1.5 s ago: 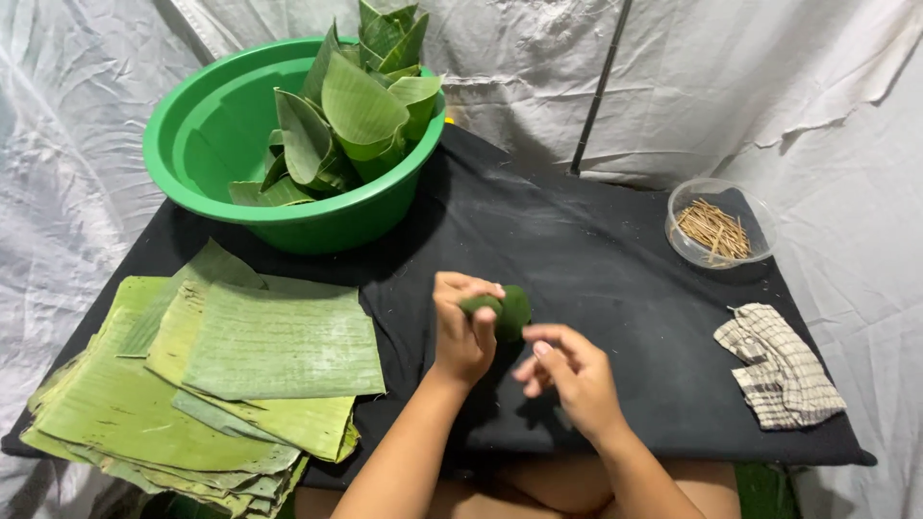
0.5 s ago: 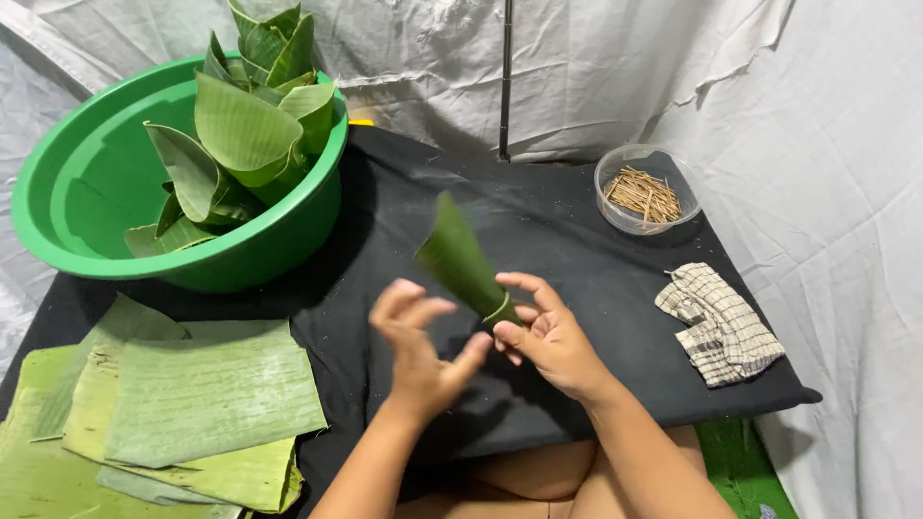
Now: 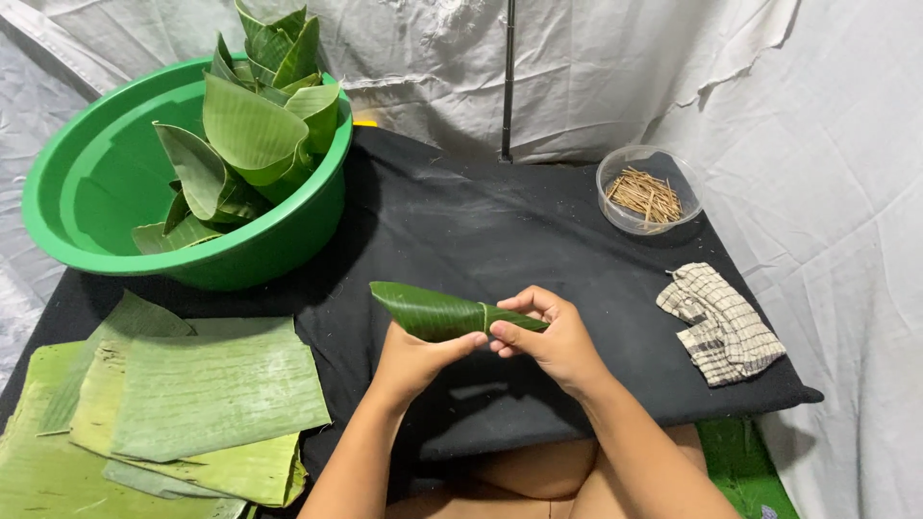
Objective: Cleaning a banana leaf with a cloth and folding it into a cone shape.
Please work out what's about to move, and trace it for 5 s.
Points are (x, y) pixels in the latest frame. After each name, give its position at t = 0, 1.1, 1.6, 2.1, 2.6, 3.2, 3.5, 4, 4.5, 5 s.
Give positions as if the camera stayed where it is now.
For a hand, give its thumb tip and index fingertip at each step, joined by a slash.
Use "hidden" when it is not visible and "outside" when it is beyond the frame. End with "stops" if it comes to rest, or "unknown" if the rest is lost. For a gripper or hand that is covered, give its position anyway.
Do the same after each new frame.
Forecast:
banana leaf cone: (447, 314) (538, 256) (558, 222) (558, 222) (552, 221) stops
wooden toothpick: hidden hidden hidden hidden hidden (641, 187) (637, 172) (642, 171) (605, 191) (595, 195)
left hand: (489, 343)/(464, 312) (591, 274)/(570, 261) (610, 221)/(587, 219) (606, 223)/(585, 221) (602, 218)/(584, 218) (597, 216)/(579, 216) (599, 215)/(580, 216) (598, 213)/(579, 215) stops
right hand: (495, 327)/(498, 307) (616, 278)/(615, 261) (660, 195)/(659, 183) (614, 200)/(618, 190) (620, 200)/(613, 189) (637, 182)/(636, 171) (641, 166)/(638, 161) (649, 162)/(644, 158) (608, 187)/(609, 175) (602, 194)/(599, 192)

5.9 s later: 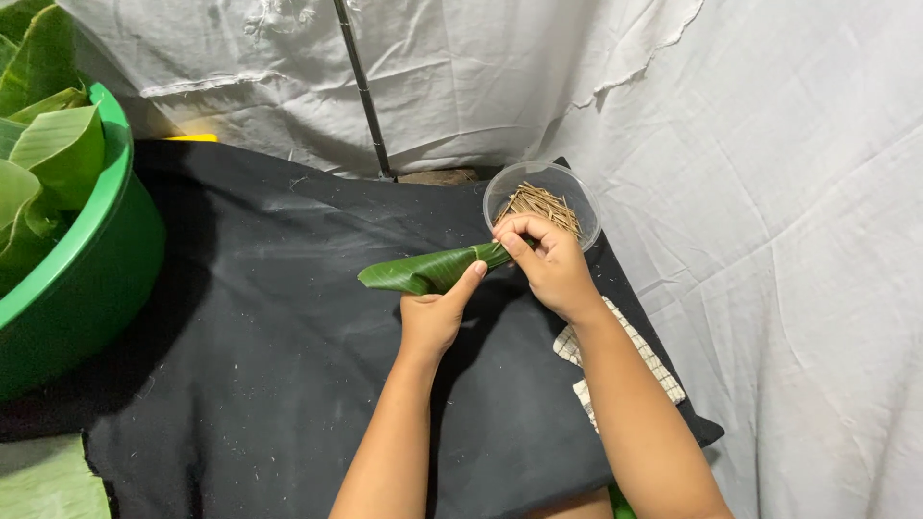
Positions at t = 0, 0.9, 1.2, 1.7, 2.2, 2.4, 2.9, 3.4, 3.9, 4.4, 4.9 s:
banana leaf cone: (433, 270) (437, 273) (438, 270) (436, 269) (382, 292) (302, 312) (295, 332) (296, 332) (285, 353) (307, 341) (310, 334)
wooden toothpick: (493, 247) (492, 261) (492, 258) (486, 258) (441, 282) (380, 311) (356, 347) hidden hidden hidden hidden
left hand: (491, 267)/(469, 261) (484, 274)/(467, 261) (481, 269)/(468, 260) (481, 262)/(466, 253) (375, 312)/(356, 302) (263, 339)/(220, 330) (337, 330)/(312, 313) (214, 367)/(261, 322) (308, 343)/(287, 311) (312, 338)/(298, 310) (301, 337)/(286, 318)
right hand: (504, 232)/(499, 242) (497, 256)/(496, 258) (499, 254)/(499, 255) (489, 267)/(489, 241) (460, 284)/(455, 260) (403, 314)/(401, 286) (371, 354)/(374, 326) (385, 340)/(390, 318) (377, 354)/(376, 324) stops

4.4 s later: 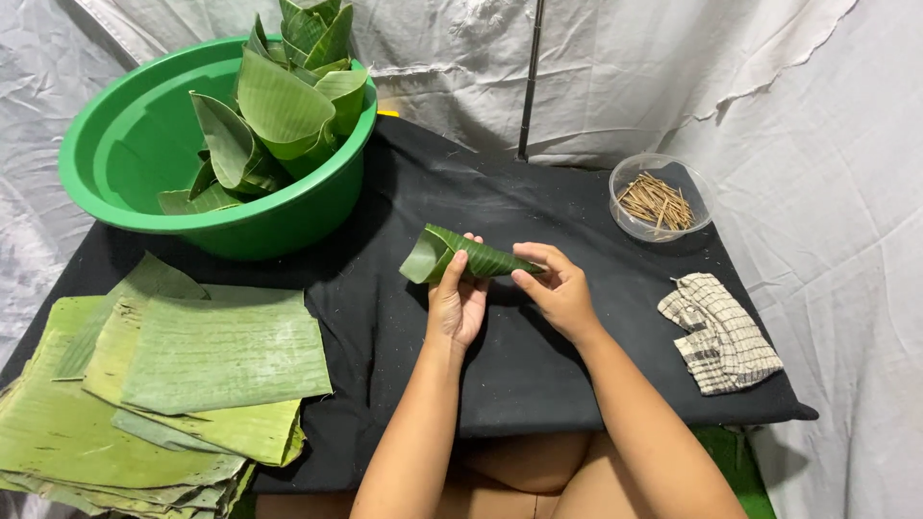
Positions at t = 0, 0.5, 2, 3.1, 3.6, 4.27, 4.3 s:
banana leaf cone: (461, 257) (465, 252) (504, 248) (477, 273) (482, 278) stops
left hand: (466, 254)/(455, 236) (461, 250)/(448, 238) (487, 262)/(498, 261) (453, 255)/(453, 245) (445, 252)/(461, 250) stops
right hand: (512, 274)/(516, 250) (514, 273)/(519, 253) (520, 291)/(510, 248) (506, 283)/(503, 280) (504, 283)/(498, 280) (510, 282)/(506, 287) (512, 280)/(507, 288)

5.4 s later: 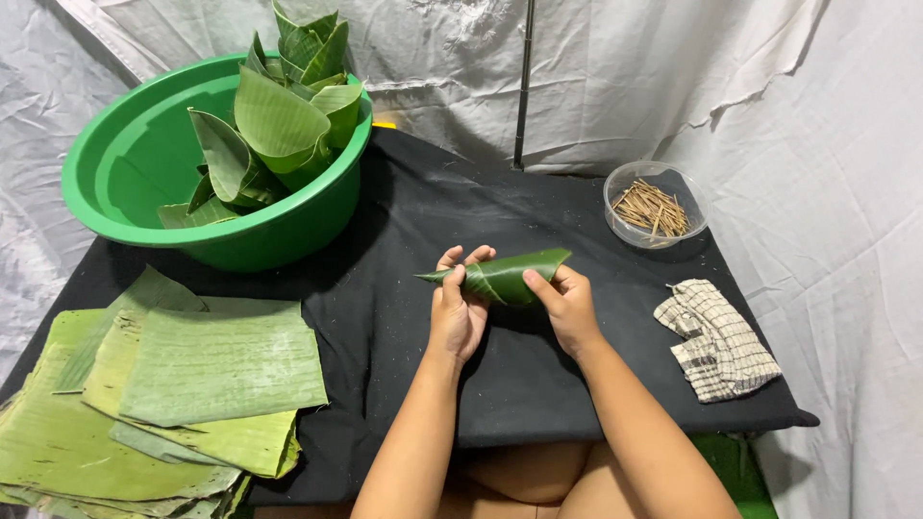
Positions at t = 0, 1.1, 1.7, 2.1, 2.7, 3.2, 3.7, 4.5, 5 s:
banana leaf cone: (502, 277) (496, 276) (505, 258) (518, 248) (509, 244) (506, 244) (485, 256) (464, 257) (466, 254)
left hand: (461, 265)/(458, 251) (482, 269)/(470, 249) (466, 262)/(474, 243) (468, 268)/(480, 243) (496, 278)/(502, 265) (498, 273)/(482, 250) (497, 273)/(459, 248) (472, 253)/(425, 253) (477, 255)/(463, 251)
right hand: (525, 271)/(522, 272) (523, 270)/(522, 275) (522, 270)/(542, 246) (537, 262)/(579, 230) (522, 274)/(523, 249) (510, 279)/(524, 244) (507, 287)/(513, 252) (514, 283)/(510, 269) (512, 282)/(517, 257)

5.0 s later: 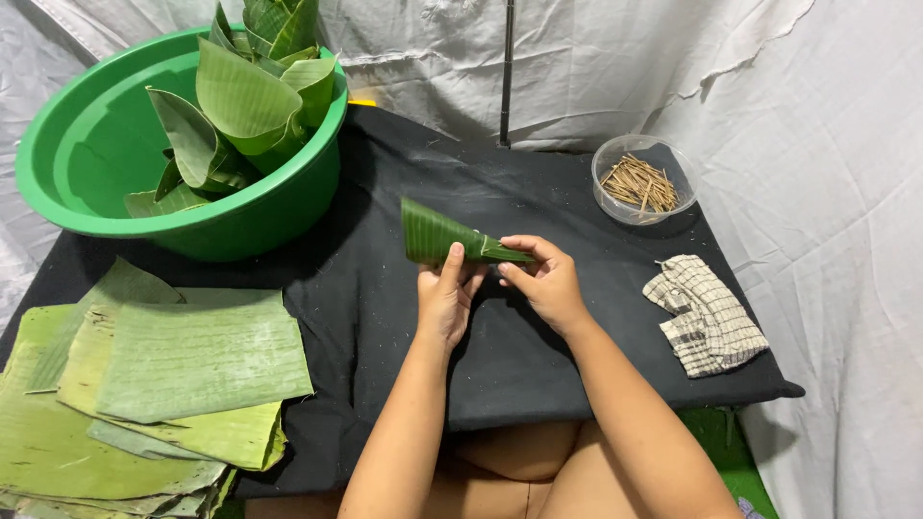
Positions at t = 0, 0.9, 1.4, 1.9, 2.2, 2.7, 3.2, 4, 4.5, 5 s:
banana leaf cone: (450, 239) (447, 244) (430, 257) (444, 250) (447, 249) (448, 251) (445, 252) (473, 263) (494, 261) (462, 281)
left hand: (461, 240)/(447, 236) (484, 251)/(467, 239) (458, 245)/(461, 240) (434, 241)/(437, 237) (452, 253)/(445, 231) (468, 252)/(462, 236) (448, 248)/(439, 225) (509, 290)/(474, 227) (393, 287)/(482, 231) (447, 248)/(431, 236)
right hand: (498, 267)/(503, 241) (501, 258)/(503, 245) (499, 264)/(499, 250) (507, 262)/(508, 247) (508, 259)/(511, 236) (486, 291)/(482, 246) (486, 294)/(477, 256) (497, 297)/(475, 265) (496, 297)/(491, 266) (474, 320)/(476, 260)

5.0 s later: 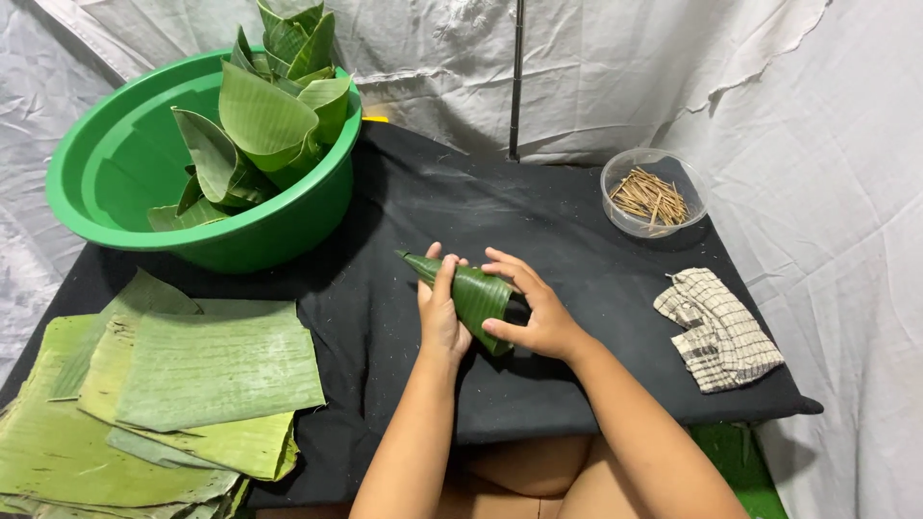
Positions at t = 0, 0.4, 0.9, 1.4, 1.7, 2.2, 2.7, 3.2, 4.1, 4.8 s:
banana leaf cone: (469, 291) (469, 282) (472, 269) (476, 270) (487, 275) (481, 268) (469, 269) (472, 269) (461, 267) (465, 265)
left hand: (454, 258)/(438, 247) (429, 263)/(430, 252) (446, 260)/(441, 247) (455, 260)/(444, 248) (476, 270)/(459, 245) (470, 267)/(454, 244) (466, 262)/(453, 242) (471, 264)/(457, 245) (472, 268)/(456, 243) (443, 258)/(451, 244)
right hand: (480, 330)/(482, 271) (488, 295)/(497, 283) (501, 282)/(508, 272) (491, 292)/(499, 283) (512, 275)/(511, 276) (508, 279)/(512, 269) (496, 293)/(498, 280) (505, 282)/(506, 275) (486, 302)/(499, 299) (492, 289)/(499, 283)

